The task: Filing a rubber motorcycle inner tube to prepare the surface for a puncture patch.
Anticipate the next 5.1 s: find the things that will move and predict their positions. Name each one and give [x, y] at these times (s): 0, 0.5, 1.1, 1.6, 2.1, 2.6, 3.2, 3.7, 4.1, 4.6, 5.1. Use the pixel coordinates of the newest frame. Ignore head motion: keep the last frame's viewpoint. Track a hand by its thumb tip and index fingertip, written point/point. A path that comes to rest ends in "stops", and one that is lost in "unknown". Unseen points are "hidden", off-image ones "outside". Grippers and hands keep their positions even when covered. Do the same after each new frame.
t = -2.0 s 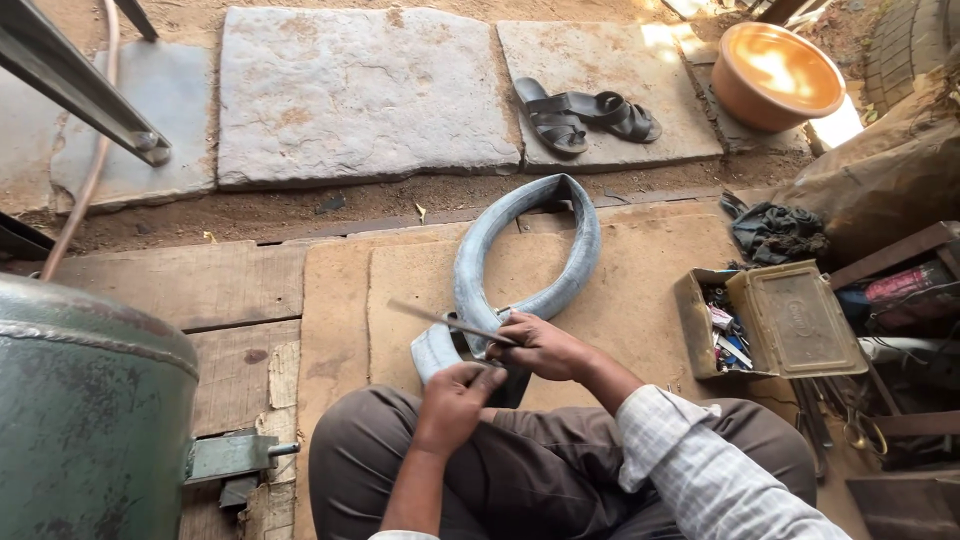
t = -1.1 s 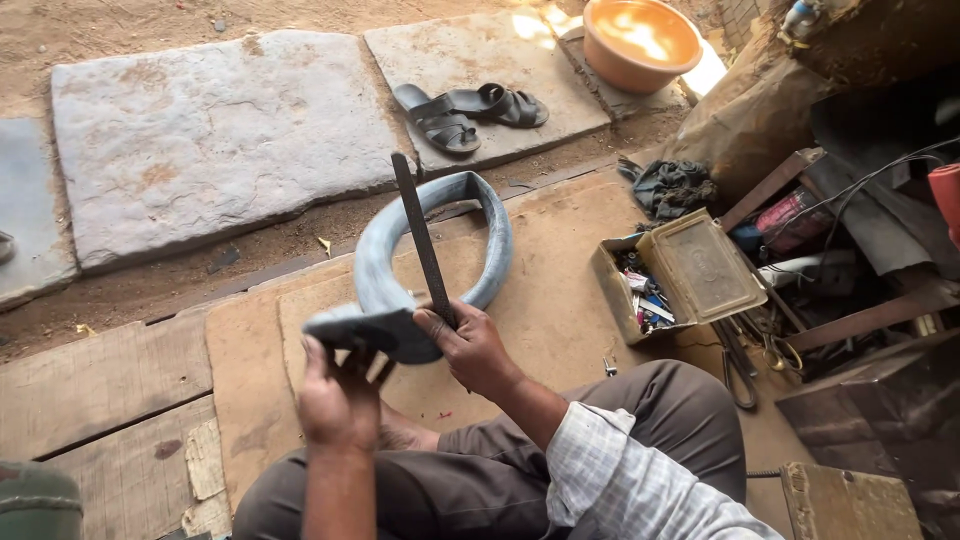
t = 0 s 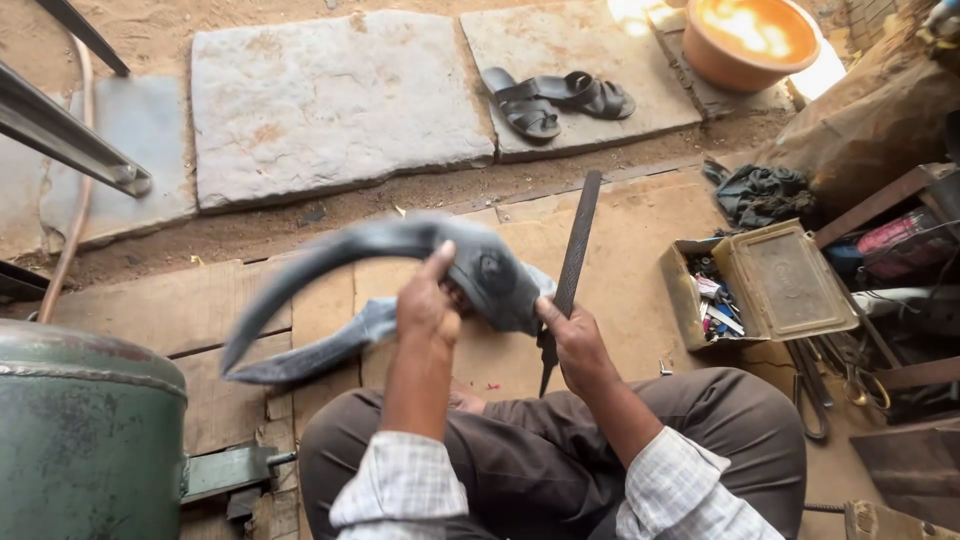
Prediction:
gray rubber inner tube: [387, 237] [392, 273] [381, 280] [380, 281] [349, 295] [354, 294] [347, 293] [341, 300] [343, 299] stops
long metal file: [570, 278] [551, 303] [549, 306] [499, 369] [557, 306] [508, 331] [527, 371] [480, 314] [476, 319] [508, 367] [518, 379]
left hand: [450, 246]/[452, 249] [451, 296]/[464, 290] [449, 296]/[479, 293] [437, 296]/[460, 286] [449, 330]/[474, 317] [470, 344]/[471, 323] [480, 348]/[474, 324] [479, 348]/[478, 325] [485, 351]/[485, 329] [483, 346]/[482, 325] [478, 347]/[477, 321]
right hand: [545, 301]/[538, 313] [534, 335]/[525, 340] [525, 325]/[524, 320] [474, 307]/[467, 318] [551, 326]/[544, 314] [531, 368]/[524, 352] [559, 418]/[551, 386] [503, 351]/[498, 322] [499, 361]/[495, 331] [532, 413]/[526, 383] [549, 436]/[543, 399]

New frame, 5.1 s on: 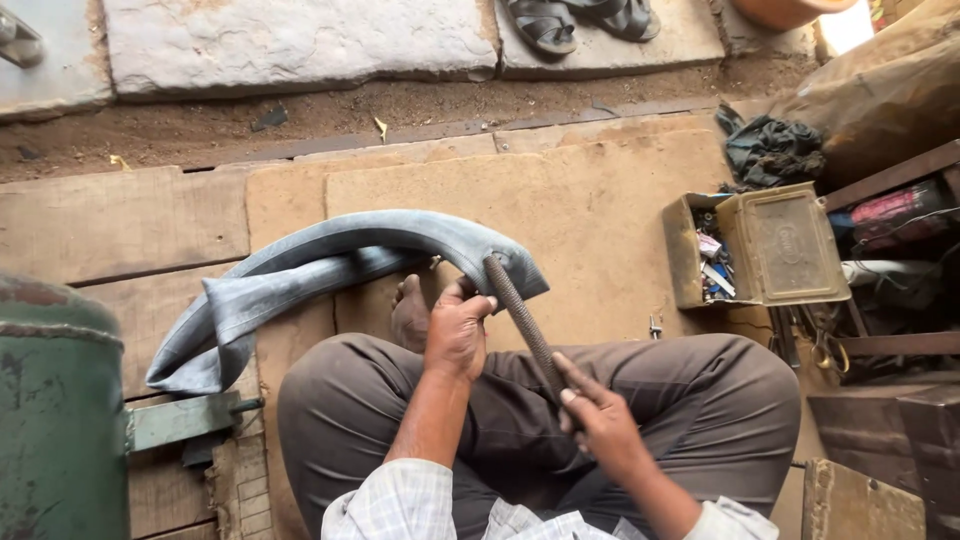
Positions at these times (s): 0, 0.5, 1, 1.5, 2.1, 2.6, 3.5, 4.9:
long metal file: [533, 336] [519, 263] [545, 303] [519, 233] [512, 239] [507, 217] [548, 329] [508, 249]
right hand: [566, 398]/[558, 357] [542, 316]/[536, 283] [579, 351]/[570, 315] [539, 285]/[534, 252] [538, 290]/[535, 256] [526, 280]/[523, 249] [571, 386]/[566, 351] [528, 299]/[525, 262]

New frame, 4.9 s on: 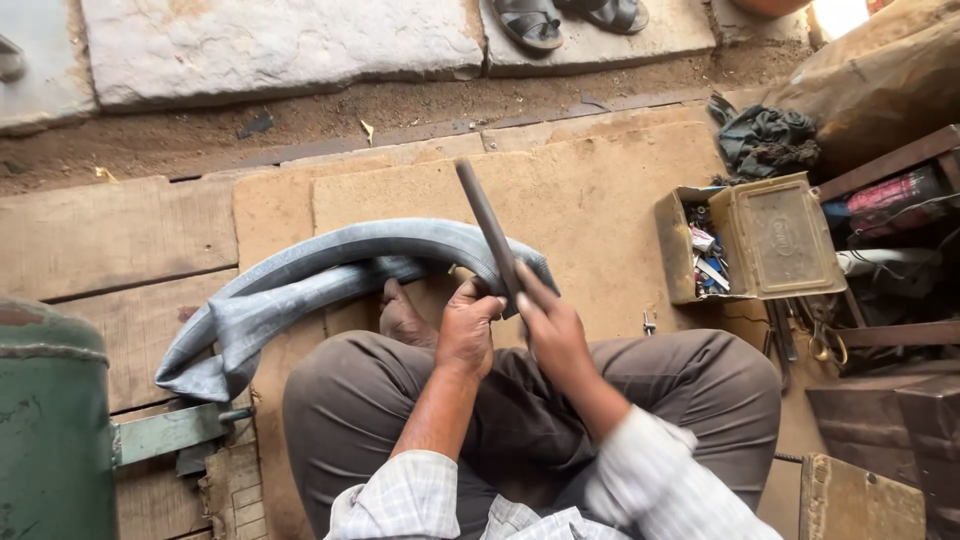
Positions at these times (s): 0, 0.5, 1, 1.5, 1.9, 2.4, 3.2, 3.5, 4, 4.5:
gray rubber inner tube: [342, 240] [341, 240] [337, 242] [342, 237] [343, 245] [346, 247] [358, 235] [402, 216] [398, 213] [372, 227]
long metal file: [498, 249] [526, 303] [538, 328] [543, 308] [499, 228] [502, 252] [524, 234] [598, 246] [592, 245] [550, 250]
left hand: [502, 297]/[502, 280] [503, 296]/[505, 274] [502, 297]/[503, 278] [502, 295]/[504, 276] [504, 300]/[507, 278] [506, 300]/[507, 280] [504, 297]/[504, 277] [543, 295]/[545, 273] [527, 270]/[532, 268] [497, 274]/[485, 258]
right hand: [520, 299]/[516, 261] [551, 358]/[547, 324] [566, 385]/[560, 349] [572, 368]/[564, 332] [526, 277]/[522, 243] [525, 302]/[520, 268] [548, 281]/[553, 246] [588, 293]/[583, 293] [582, 289]/[583, 297] [550, 287]/[547, 293]

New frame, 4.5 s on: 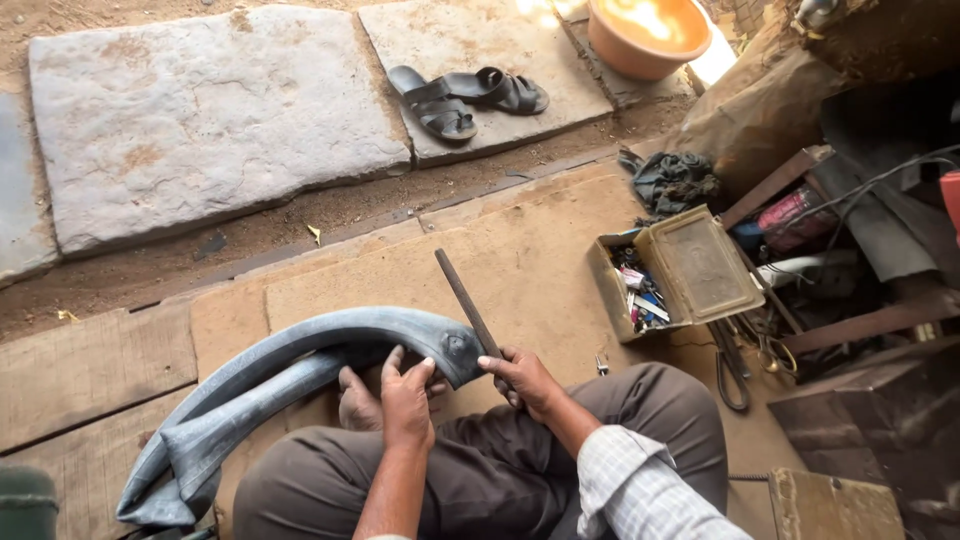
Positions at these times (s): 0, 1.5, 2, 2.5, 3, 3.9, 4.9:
gray rubber inner tube: [300, 334] [291, 349] [288, 346] [283, 347] [268, 354] [265, 356] [275, 352]
long metal file: [477, 322] [477, 324] [477, 323] [472, 323] [471, 347] [431, 326] [470, 386]
left hand: [427, 356]/[417, 341] [390, 342]/[393, 352] [402, 357]/[389, 353] [440, 364]/[430, 345] [448, 374]/[438, 354] stops
right hand: [482, 358]/[483, 364] [482, 371]/[485, 372] [483, 369]/[485, 369] [498, 354]/[484, 358] [501, 387]/[493, 356] [460, 369]/[454, 339] [507, 433]/[495, 399]

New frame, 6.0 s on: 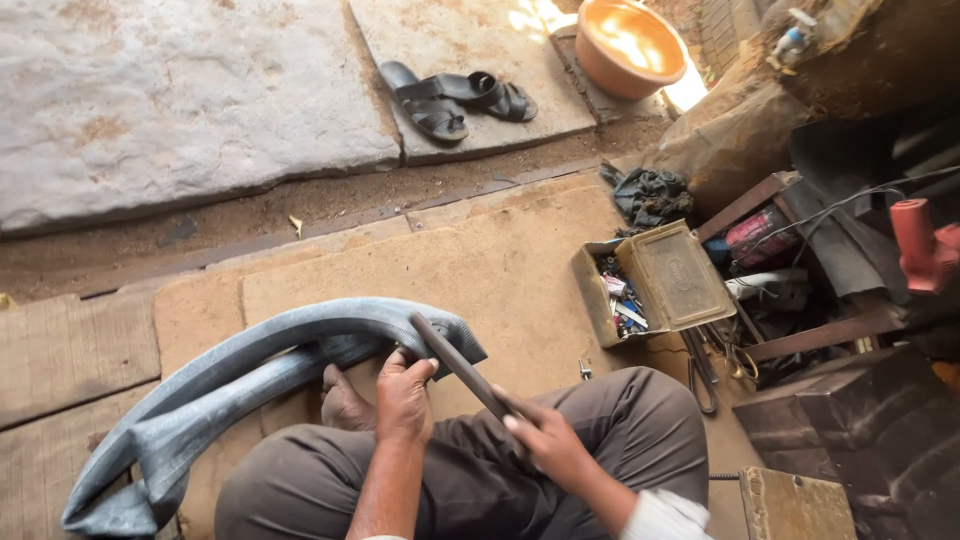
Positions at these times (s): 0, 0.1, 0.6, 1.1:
gray rubber inner tube: [270, 333] [267, 330] [265, 333] [226, 349]
long metal file: [470, 378] [467, 379] [470, 367] [420, 311]
left hand: [433, 359]/[431, 337] [433, 357]/[431, 339] [430, 359]/[428, 339] [409, 365]/[407, 346]
right hand: [507, 423]/[494, 390] [503, 426]/[490, 392] [507, 416]/[498, 386] [455, 363]/[449, 330]

